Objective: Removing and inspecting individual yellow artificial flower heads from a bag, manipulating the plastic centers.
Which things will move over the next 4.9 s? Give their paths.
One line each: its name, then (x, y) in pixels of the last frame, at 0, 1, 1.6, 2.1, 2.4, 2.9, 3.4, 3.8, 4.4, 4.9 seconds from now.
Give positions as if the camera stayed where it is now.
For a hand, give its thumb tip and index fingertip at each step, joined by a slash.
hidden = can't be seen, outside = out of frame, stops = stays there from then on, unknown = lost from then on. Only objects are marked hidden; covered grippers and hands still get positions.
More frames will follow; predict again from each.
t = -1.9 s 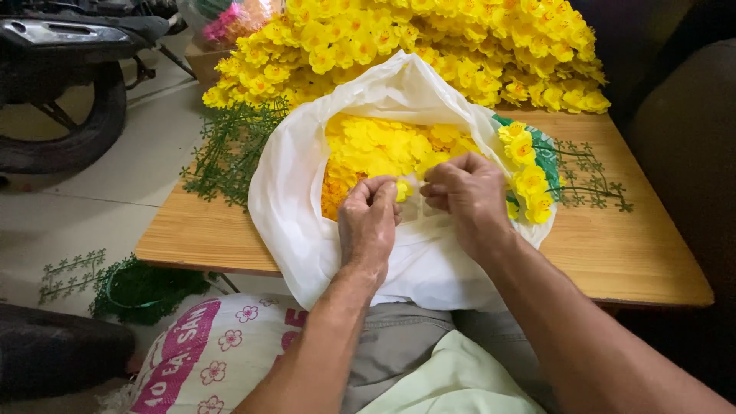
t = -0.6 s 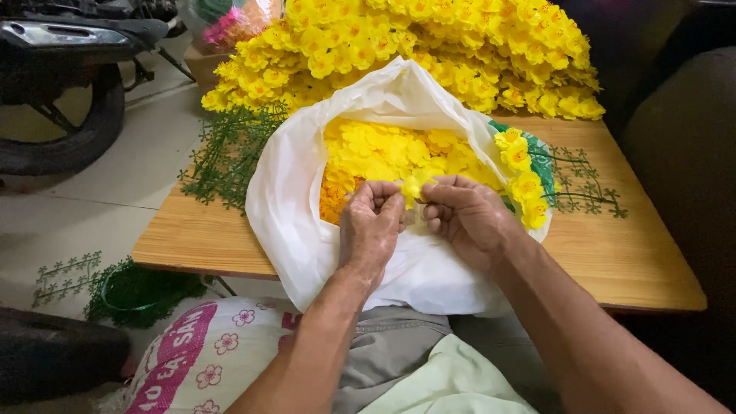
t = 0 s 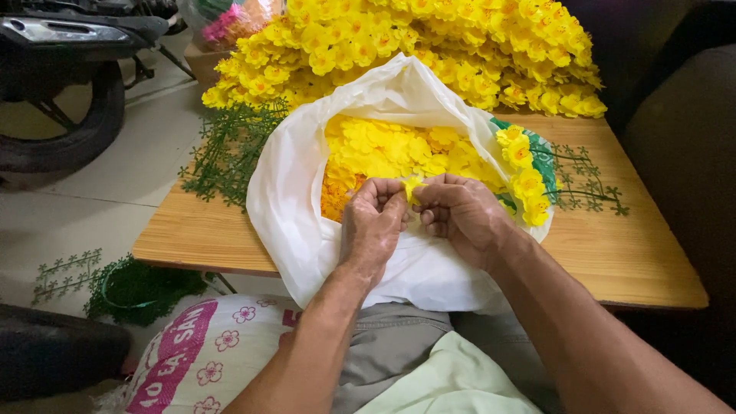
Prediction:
yellow artificial flower head: (413, 189) (409, 195) (407, 199) (407, 200) (404, 198) (392, 190) (393, 192) (393, 193) (403, 194) (408, 196)
left hand: (404, 195)/(406, 190) (408, 187)/(402, 196) (406, 194)/(402, 196) (408, 193)/(402, 197) (404, 194)/(399, 195) (378, 193)/(384, 183) (383, 191)/(385, 183) (383, 191)/(386, 183) (404, 192)/(399, 183) (402, 198)/(397, 190)
right hand: (414, 197)/(418, 190) (413, 200)/(416, 191) (413, 206)/(414, 192) (414, 208)/(420, 187) (408, 208)/(414, 188) (394, 200)/(410, 184) (407, 192)/(419, 178) (419, 186)/(418, 183) (430, 180)/(436, 175) (412, 191)/(418, 187)

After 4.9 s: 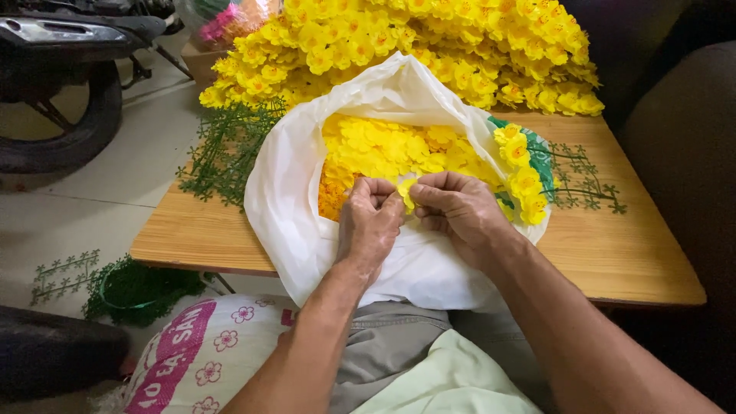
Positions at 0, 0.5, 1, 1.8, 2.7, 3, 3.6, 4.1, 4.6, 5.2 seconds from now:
yellow artificial flower head: (406, 194) (406, 195) (406, 198) (404, 196) (409, 205) (408, 205) (417, 187) (523, 179) (589, 186) (566, 195)
green plastic sprig with yellow flowers: (532, 176) (532, 176) (532, 176) (532, 176) (532, 176) (532, 176) (532, 176) (532, 176) (557, 165) (530, 182)
left hand: (400, 197)/(395, 188) (401, 200)/(401, 193) (404, 186)/(404, 195) (390, 169)/(399, 193) (414, 187)/(405, 199) (408, 189)/(402, 199) (411, 181)/(407, 183) (493, 183)/(491, 190) (555, 163)/(535, 166) (537, 180)/(492, 179)
right hand: (410, 190)/(416, 185) (408, 191)/(414, 188) (407, 197)/(413, 190) (411, 201)/(416, 190) (410, 203)/(416, 185) (412, 205)/(418, 185) (419, 189)/(420, 185) (534, 182)/(538, 182) (600, 191)/(592, 196) (576, 201)/(568, 200)

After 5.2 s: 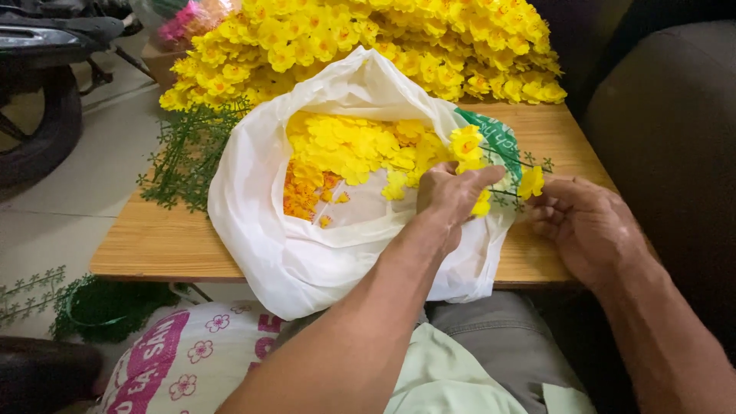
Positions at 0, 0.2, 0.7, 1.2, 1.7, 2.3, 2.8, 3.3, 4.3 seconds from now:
yellow artificial flower head: (531, 182) (531, 183) (532, 183) (537, 186) (520, 197) (517, 198) (519, 195) (519, 187) (520, 195)
green plastic sprig with yellow flowers: (486, 170) (487, 174) (504, 165) (493, 175) (491, 173) stops
left hand: (501, 168)/(460, 170) (515, 193)/(466, 175) (535, 162)/(492, 170) (504, 203)/(488, 201) (501, 194)/(471, 180) (504, 193)/(478, 185) (509, 195)/(475, 185) (506, 195)/(468, 180) (501, 188)/(465, 177)
right hand: (541, 188)/(534, 187) (542, 183)/(537, 183) (543, 187)/(539, 186) (552, 185)/(549, 189) (528, 194)/(529, 198) (526, 196)/(532, 200) (525, 197)/(530, 199) (517, 197)/(524, 199) (523, 196)/(535, 201)

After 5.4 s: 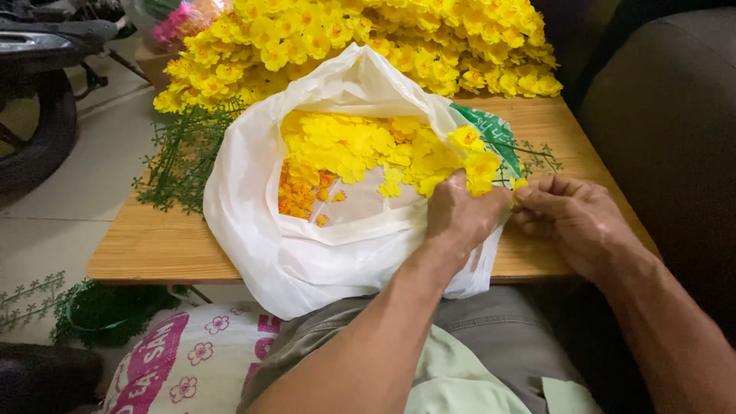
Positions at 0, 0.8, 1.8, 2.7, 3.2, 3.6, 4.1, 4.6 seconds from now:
yellow artificial flower head: (519, 186) (511, 189) (504, 192) (502, 193) (502, 194) (512, 184) (526, 178) (533, 185)
green plastic sprig with yellow flowers: (489, 163) (489, 161) (492, 163) (494, 161) (487, 162) (495, 152) (502, 155) (504, 163)
left hand: (505, 193)/(466, 181) (504, 186)/(479, 195) (498, 195)/(480, 180) (494, 202)/(493, 204) (499, 200)/(498, 195) (506, 197)/(498, 179) (528, 177)/(497, 173) (433, 192)/(419, 185)
right hand: (517, 195)/(526, 198) (515, 202)/(518, 198) (508, 200)/(510, 202) (506, 201)/(510, 205) (504, 200)/(514, 203) (518, 190)/(519, 182) (528, 189)/(550, 192) (556, 164)/(572, 174)

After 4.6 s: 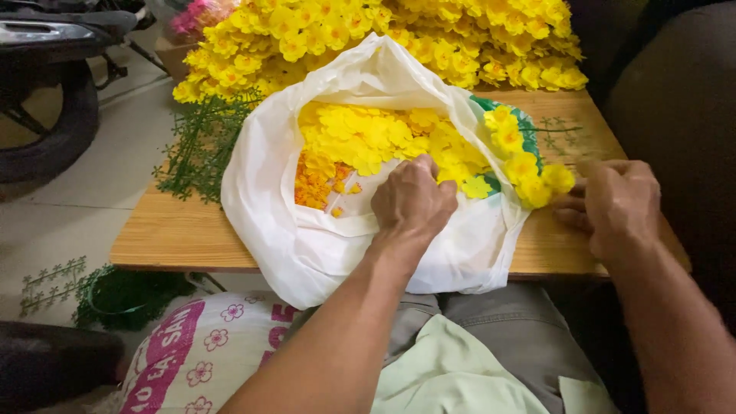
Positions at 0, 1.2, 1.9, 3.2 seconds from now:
left hand: (451, 185)/(436, 178) (423, 158)/(427, 169) (421, 151)/(426, 164) (446, 168)/(447, 180)
right hand: (580, 158)/(596, 169) (464, 163)/(469, 162) (456, 164)/(454, 169) (458, 163)/(453, 172)

